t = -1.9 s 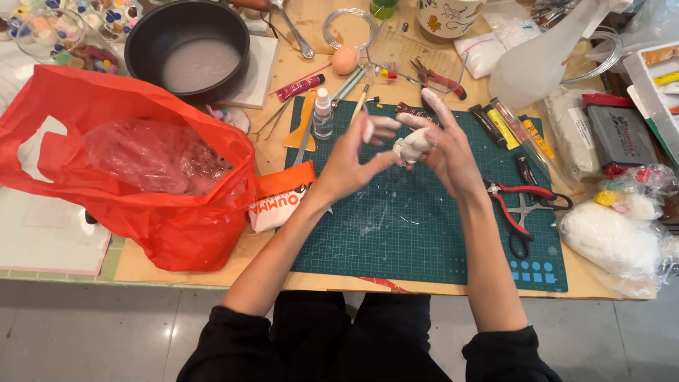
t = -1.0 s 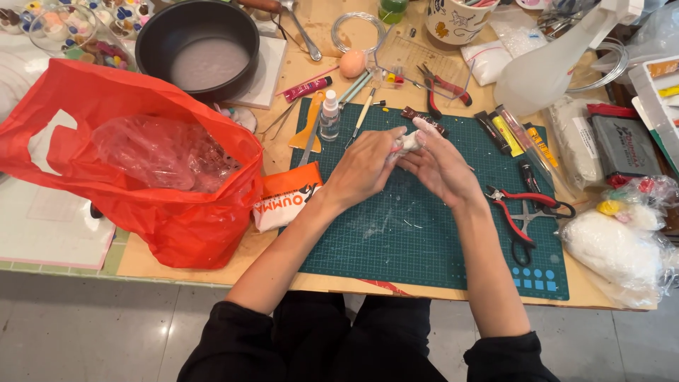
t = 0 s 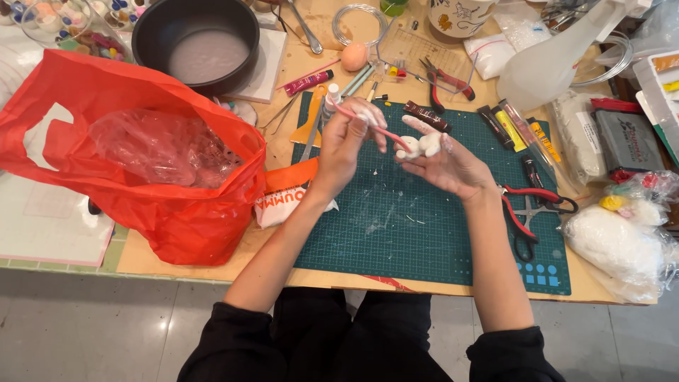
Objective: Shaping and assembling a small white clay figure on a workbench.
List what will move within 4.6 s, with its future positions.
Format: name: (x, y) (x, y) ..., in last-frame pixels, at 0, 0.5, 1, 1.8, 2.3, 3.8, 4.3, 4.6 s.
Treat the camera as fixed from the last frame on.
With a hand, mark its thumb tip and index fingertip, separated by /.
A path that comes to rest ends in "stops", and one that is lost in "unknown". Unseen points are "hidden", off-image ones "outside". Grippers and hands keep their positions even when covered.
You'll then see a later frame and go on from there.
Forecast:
pink sculpting tool: (371, 126) (371, 129) (384, 133) (380, 134) (374, 128) hidden hidden hidden
left hand: (360, 115)/(373, 123) (362, 123)/(372, 127) (383, 130)/(389, 131) (383, 127)/(386, 131) (375, 123)/(382, 130) (407, 179)/(404, 174) (406, 174)/(408, 169) (406, 168)/(407, 166)
right hand: (448, 138)/(405, 121) (449, 134)/(404, 119) (443, 118)/(400, 126) (434, 122)/(398, 123) (430, 124)/(392, 131) (428, 128)/(397, 131) (424, 130)/(391, 137) (425, 131)/(396, 137)

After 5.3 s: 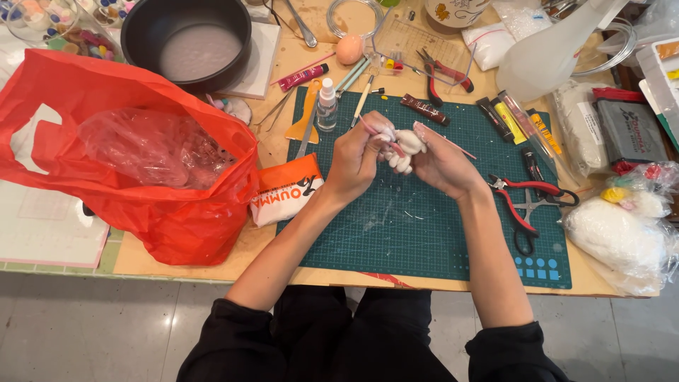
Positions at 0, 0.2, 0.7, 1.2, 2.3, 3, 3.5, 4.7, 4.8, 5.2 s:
pink sculpting tool: (384, 139) (381, 140) (377, 136) (374, 139) (376, 145) (369, 133) (365, 133) (356, 123) (344, 119) (363, 130)
left hand: (384, 131)/(387, 135) (384, 135)/(385, 140) (380, 132)/(382, 136) (375, 134)/(378, 136) (385, 141)/(385, 142) (369, 129)/(374, 131) (365, 128)/(371, 131) (345, 115)/(357, 120) (327, 104)/(341, 113) (348, 108)/(357, 119)
right hand: (419, 123)/(393, 142) (420, 122)/(390, 139) (423, 120)/(386, 133) (430, 114)/(387, 122) (425, 117)/(384, 124) (422, 119)/(381, 127) (422, 117)/(380, 126) (423, 118)/(381, 128) (424, 120)/(383, 127) (417, 132)/(379, 118)

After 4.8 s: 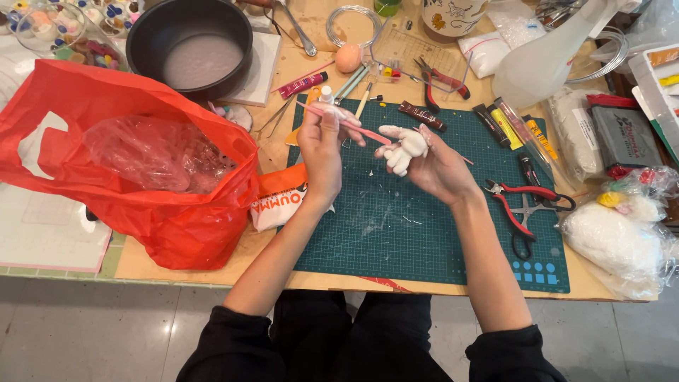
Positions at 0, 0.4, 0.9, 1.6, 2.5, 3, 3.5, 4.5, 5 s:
small white clay figure: (406, 150) (400, 160) (396, 166) (395, 159) (399, 148) (397, 150) (393, 154) (413, 151) (395, 130)
pink sculpting tool: (345, 123) (355, 135) (352, 134) (347, 129) (376, 161) (373, 155) (349, 130) (390, 169) (390, 169)
left hand: (328, 109)/(342, 118) (348, 113)/(358, 124) (347, 112)/(356, 125) (333, 107)/(345, 118) (390, 158)/(391, 158) (384, 149)/(382, 152) (335, 111)/(346, 121) (411, 165)/(413, 145) (386, 136)/(399, 128)
right hand: (423, 124)/(383, 131) (416, 136)/(379, 123) (408, 139)/(377, 122) (412, 131)/(386, 117) (418, 126)/(396, 113) (415, 128)/(393, 115) (412, 128)/(388, 114) (426, 128)/(434, 88) (425, 122)/(404, 106)

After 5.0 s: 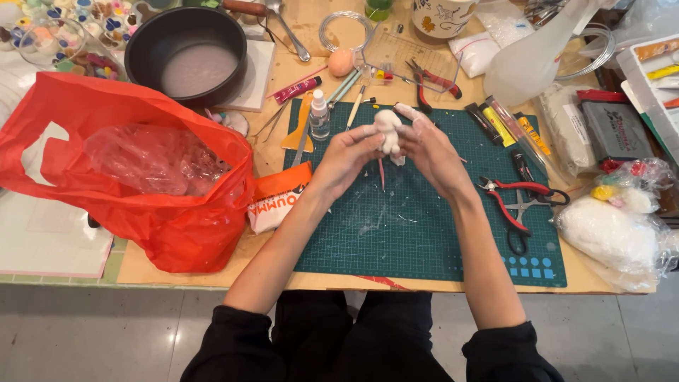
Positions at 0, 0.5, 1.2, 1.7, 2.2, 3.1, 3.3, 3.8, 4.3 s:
small white clay figure: (388, 132) (391, 131) (389, 131) (389, 131) (389, 129) (388, 131) (387, 131) (397, 124) (401, 122)
left hand: (379, 137)/(392, 129) (382, 136)/(389, 127) (384, 138)/(386, 128) (381, 138)/(384, 129) (377, 132)/(384, 128) (380, 137)/(378, 125) (380, 139)/(379, 124) (388, 147)/(387, 129) (385, 148)/(382, 134)
right hand: (417, 122)/(396, 107) (394, 137)/(389, 120) (402, 137)/(392, 125) (403, 137)/(392, 131) (396, 140)/(388, 128) (389, 141)/(382, 127) (389, 141)/(381, 124) (398, 133)/(390, 120) (404, 129)/(394, 117)

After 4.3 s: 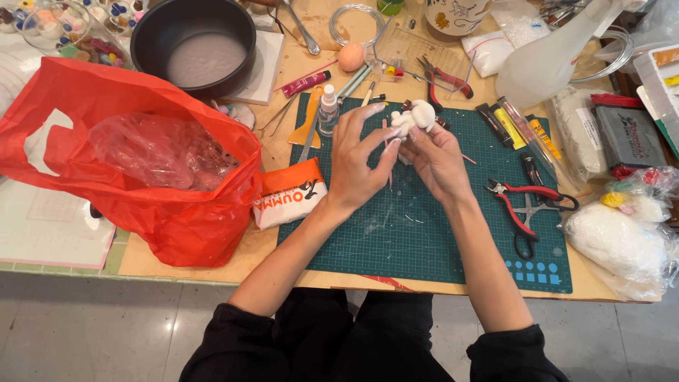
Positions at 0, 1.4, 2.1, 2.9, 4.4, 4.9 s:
small white clay figure: (414, 120) (416, 132) (423, 156) (414, 166) (419, 148) (419, 148)
left hand: (397, 145)/(395, 131) (387, 141)/(392, 129) (377, 140)/(389, 134) (396, 155)/(394, 149) (391, 144)/(397, 130) (392, 145)/(397, 132)
right hand: (416, 127)/(406, 115) (411, 141)/(408, 118) (417, 170)/(423, 144) (408, 176)/(408, 156) (411, 159)/(419, 117) (410, 156)/(418, 117)

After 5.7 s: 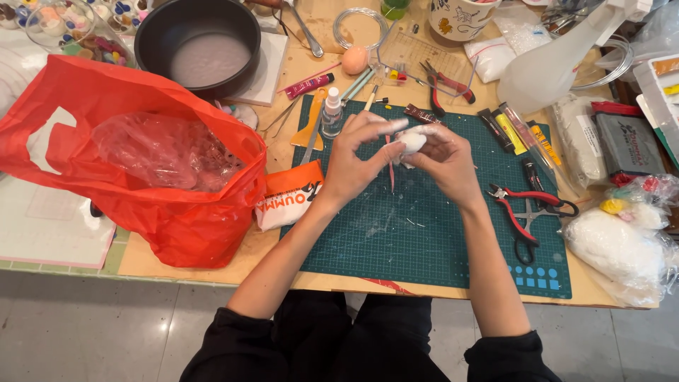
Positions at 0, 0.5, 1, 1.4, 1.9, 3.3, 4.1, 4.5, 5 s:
small white clay figure: (410, 144) (410, 150) (409, 148) (402, 141) (402, 141) (397, 126) (401, 127) (418, 113) (415, 111)
left hand: (403, 149)/(402, 123) (408, 162)/(407, 137) (407, 163)/(395, 104) (398, 153)/(390, 107) (399, 151)/(392, 106) (396, 122)/(401, 101) (403, 124)/(405, 103) (402, 135)/(402, 123) (413, 139)/(411, 124)
right hand: (409, 156)/(412, 133) (410, 155)/(415, 138) (413, 150)/(423, 127) (401, 162)/(408, 133) (406, 154)/(410, 134) (412, 131)/(392, 133) (417, 125)/(395, 127) (431, 117)/(413, 109) (427, 118)/(409, 109)

